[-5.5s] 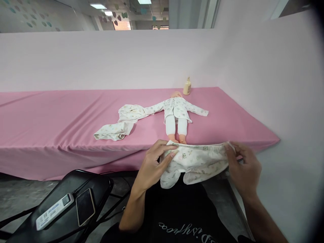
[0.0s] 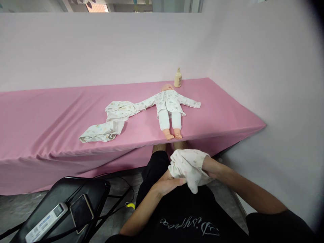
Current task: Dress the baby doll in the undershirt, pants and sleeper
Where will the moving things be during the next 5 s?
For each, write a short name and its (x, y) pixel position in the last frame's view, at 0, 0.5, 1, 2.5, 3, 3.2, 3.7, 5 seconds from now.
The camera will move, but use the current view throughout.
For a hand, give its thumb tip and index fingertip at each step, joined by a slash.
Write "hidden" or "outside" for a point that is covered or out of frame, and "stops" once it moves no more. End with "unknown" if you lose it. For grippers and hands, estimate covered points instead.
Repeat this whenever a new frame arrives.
white patterned baby pants: (188, 167) (183, 170) (174, 165) (168, 143) (168, 143) (168, 142) (167, 140) (167, 138)
left hand: (184, 181)/(189, 165) (186, 169)/(184, 156) (165, 154)/(168, 152) (157, 129)/(164, 125) (156, 129)/(160, 125) (154, 128)/(160, 124) (154, 127)/(160, 123) (154, 127)/(158, 121)

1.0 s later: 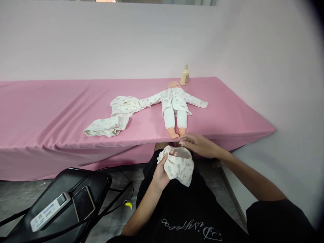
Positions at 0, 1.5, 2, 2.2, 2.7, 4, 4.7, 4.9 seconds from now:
white patterned baby pants: (178, 165) (173, 143) (173, 142) (173, 141) (173, 139) (172, 137) (171, 134) (171, 135)
left hand: (169, 153)/(172, 151) (163, 127)/(170, 124) (161, 127)/(166, 123) (160, 126)/(166, 122) (160, 125)/(165, 121) (160, 125)/(164, 119) (163, 135)/(162, 133) (162, 136)/(159, 131)
right hand: (182, 143)/(177, 142) (169, 124)/(169, 121) (170, 134)/(170, 131) (174, 126)/(174, 126) (173, 122)/(177, 121) (172, 122)/(172, 121) (173, 114)/(170, 113) (173, 113)/(171, 111)

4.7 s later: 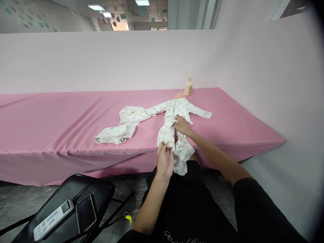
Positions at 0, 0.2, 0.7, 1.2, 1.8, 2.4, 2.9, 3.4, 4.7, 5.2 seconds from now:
left hand: (168, 143)/(167, 142) (167, 145)/(164, 140) (174, 149)/(170, 142) (176, 144)/(167, 135) (171, 143)/(166, 137) (171, 138)/(163, 132) (171, 140)/(168, 134) (170, 142)/(167, 137) (166, 147)/(164, 139) (168, 145)/(165, 140)
right hand: (177, 123)/(175, 122) (178, 122)/(176, 120) (175, 133)/(175, 124) (176, 128)/(175, 126) (176, 125)/(176, 124) (173, 130)/(173, 125) (169, 128)/(172, 128) (173, 120)/(173, 120) (172, 143)/(170, 138) (170, 141)/(168, 134)

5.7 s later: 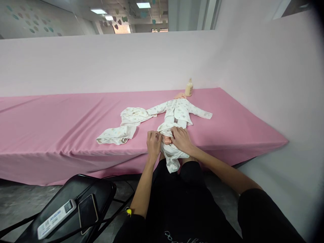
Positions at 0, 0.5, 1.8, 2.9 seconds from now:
left hand: (161, 135)/(161, 134) (157, 137)/(155, 133) (178, 142)/(178, 146) (169, 139)/(175, 136)
right hand: (174, 136)/(172, 133) (183, 134)/(184, 131) (182, 144)/(177, 144) (182, 142)/(181, 139)

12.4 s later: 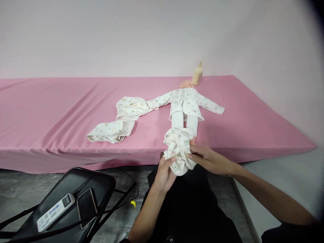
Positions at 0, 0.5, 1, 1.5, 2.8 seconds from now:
white patterned baby pants: (179, 150) (177, 149) (179, 150) (184, 149) (188, 143)
left hand: (177, 156)/(180, 146) (183, 154)/(182, 146) (181, 152)/(183, 145) (186, 147)/(188, 141) (189, 141)/(192, 135)
right hand: (188, 156)/(197, 160) (192, 167)/(185, 164) (193, 137)/(191, 139) (193, 133)/(193, 137) (191, 134)/(191, 135)

